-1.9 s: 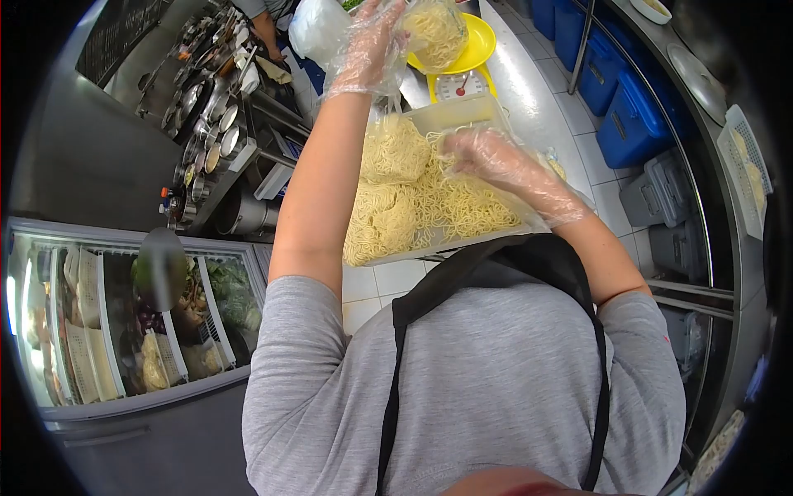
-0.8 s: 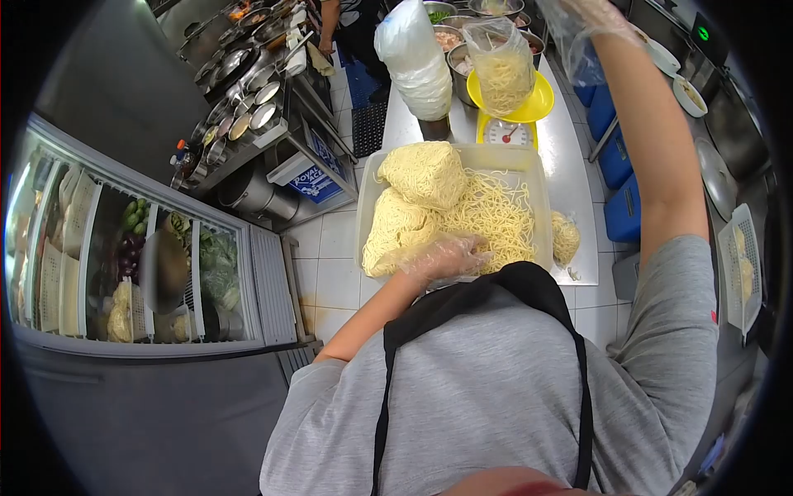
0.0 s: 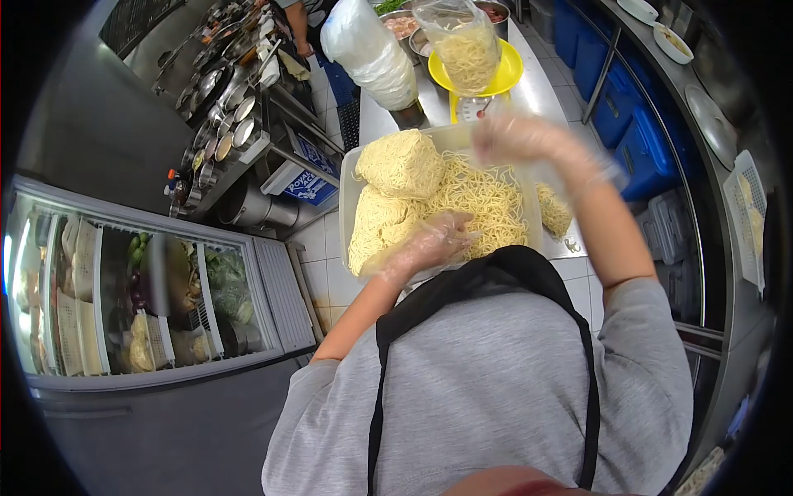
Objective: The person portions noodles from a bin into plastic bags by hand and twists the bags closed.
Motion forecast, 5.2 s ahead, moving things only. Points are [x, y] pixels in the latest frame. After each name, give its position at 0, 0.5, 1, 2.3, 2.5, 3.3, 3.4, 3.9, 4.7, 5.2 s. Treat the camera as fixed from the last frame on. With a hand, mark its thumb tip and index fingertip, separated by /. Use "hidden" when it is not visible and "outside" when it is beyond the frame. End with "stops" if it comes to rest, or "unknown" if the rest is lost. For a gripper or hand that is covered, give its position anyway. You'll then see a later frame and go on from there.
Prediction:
clear plastic bag of noodles: [467, 55] [469, 53] [461, 83] [446, 200] [442, 200] [461, 221] [456, 227] [457, 229] [454, 178] [459, 170]
left hand: [476, 237]/[469, 219] [432, 29]/[420, 11] [448, 58]/[469, 27] [372, 190]/[348, 150] [394, 230]/[370, 138] [450, 177]/[460, 168] [455, 195]/[467, 175] [477, 207]/[480, 191] [414, 139]/[426, 137] [422, 148]/[408, 121]
right hand: [485, 154]/[489, 148] [484, 229]/[480, 214] [502, 100]/[501, 68] [429, 170]/[418, 166] [426, 169]/[415, 164] [431, 175]/[421, 158] [420, 192]/[414, 174] [477, 99]/[465, 133] [444, 173]/[450, 110] [470, 104]/[469, 88]

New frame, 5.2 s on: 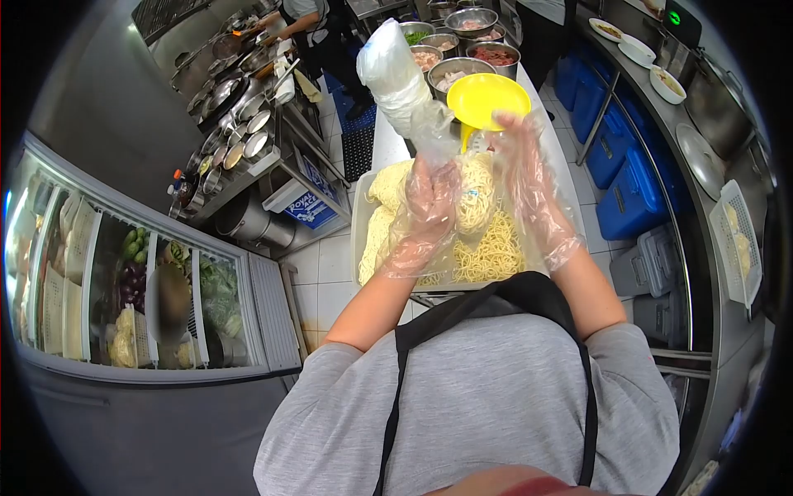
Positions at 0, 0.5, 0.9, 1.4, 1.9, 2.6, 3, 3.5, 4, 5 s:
clear plastic bag of noodles: [472, 196] [478, 214] [498, 200] [503, 196] [508, 196] [499, 203] [493, 199] [486, 224] [496, 184] [523, 220]
left hand: [446, 171]/[436, 146] [476, 188]/[465, 175] [500, 193]/[494, 172] [470, 162]/[477, 156] [511, 162]/[496, 152] [487, 185]/[478, 163] [482, 214]/[481, 190] [494, 181]/[499, 161] [490, 156]/[496, 134] [521, 202]/[523, 181]
right hand: [492, 135]/[489, 122] [471, 186]/[489, 154] [493, 173]/[489, 136] [519, 171]/[519, 145] [498, 199]/[513, 149] [528, 168]/[510, 150] [489, 198]/[510, 151] [486, 188]/[494, 135] [702, 143]/[671, 139] [555, 158]/[537, 127]

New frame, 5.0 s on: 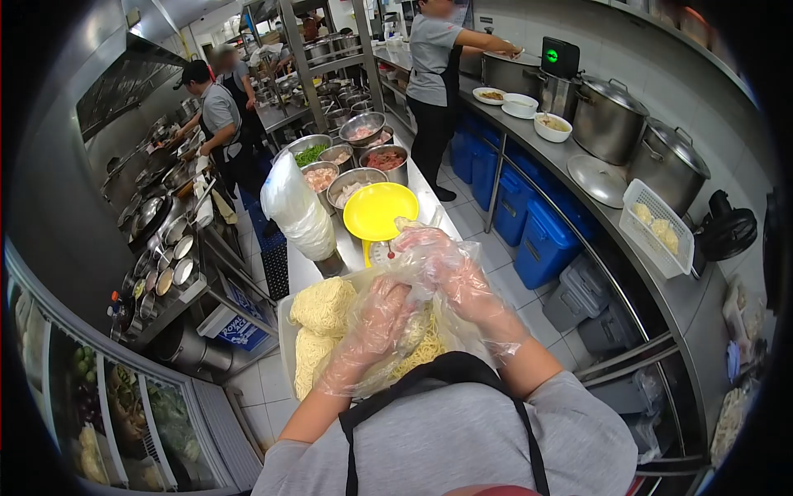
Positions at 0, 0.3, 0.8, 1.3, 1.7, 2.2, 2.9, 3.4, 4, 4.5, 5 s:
clear plastic bag of noodles: [413, 322] [402, 303] [380, 305] [391, 304] [396, 310] [403, 339] [402, 340] [394, 310] [395, 326] [410, 330] [405, 339]
left hand: [411, 306]/[409, 287] [376, 287]/[387, 280] [339, 276]/[358, 269] [359, 294]/[366, 283] [359, 295]/[369, 286] [396, 331]/[397, 313] [396, 329]/[395, 325] [365, 298]/[374, 296] [383, 315]/[383, 314] [397, 322]/[392, 322] [388, 326]/[384, 320]
right hand: [423, 268]/[405, 244] [423, 276]/[415, 260] [390, 337]/[393, 280] [391, 320]/[394, 288] [417, 296]/[387, 304] [393, 329]/[385, 300] [405, 331]/[408, 306] [389, 333]/[382, 331] [393, 318]/[391, 315] [400, 308]/[396, 310] [392, 323]/[391, 317]

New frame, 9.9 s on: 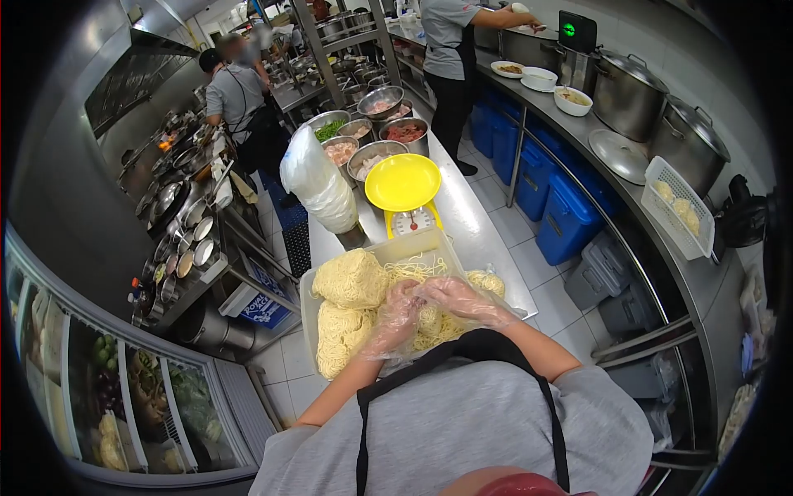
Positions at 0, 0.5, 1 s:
clear plastic bag of noodles: [428, 317] [425, 288] [640, 186]
left hand: [420, 301]/[422, 290] [407, 271]/[408, 259] [433, 282]/[420, 246]
right hand: [423, 293]/[422, 298] [436, 284]/[427, 260] [665, 189]/[648, 176]

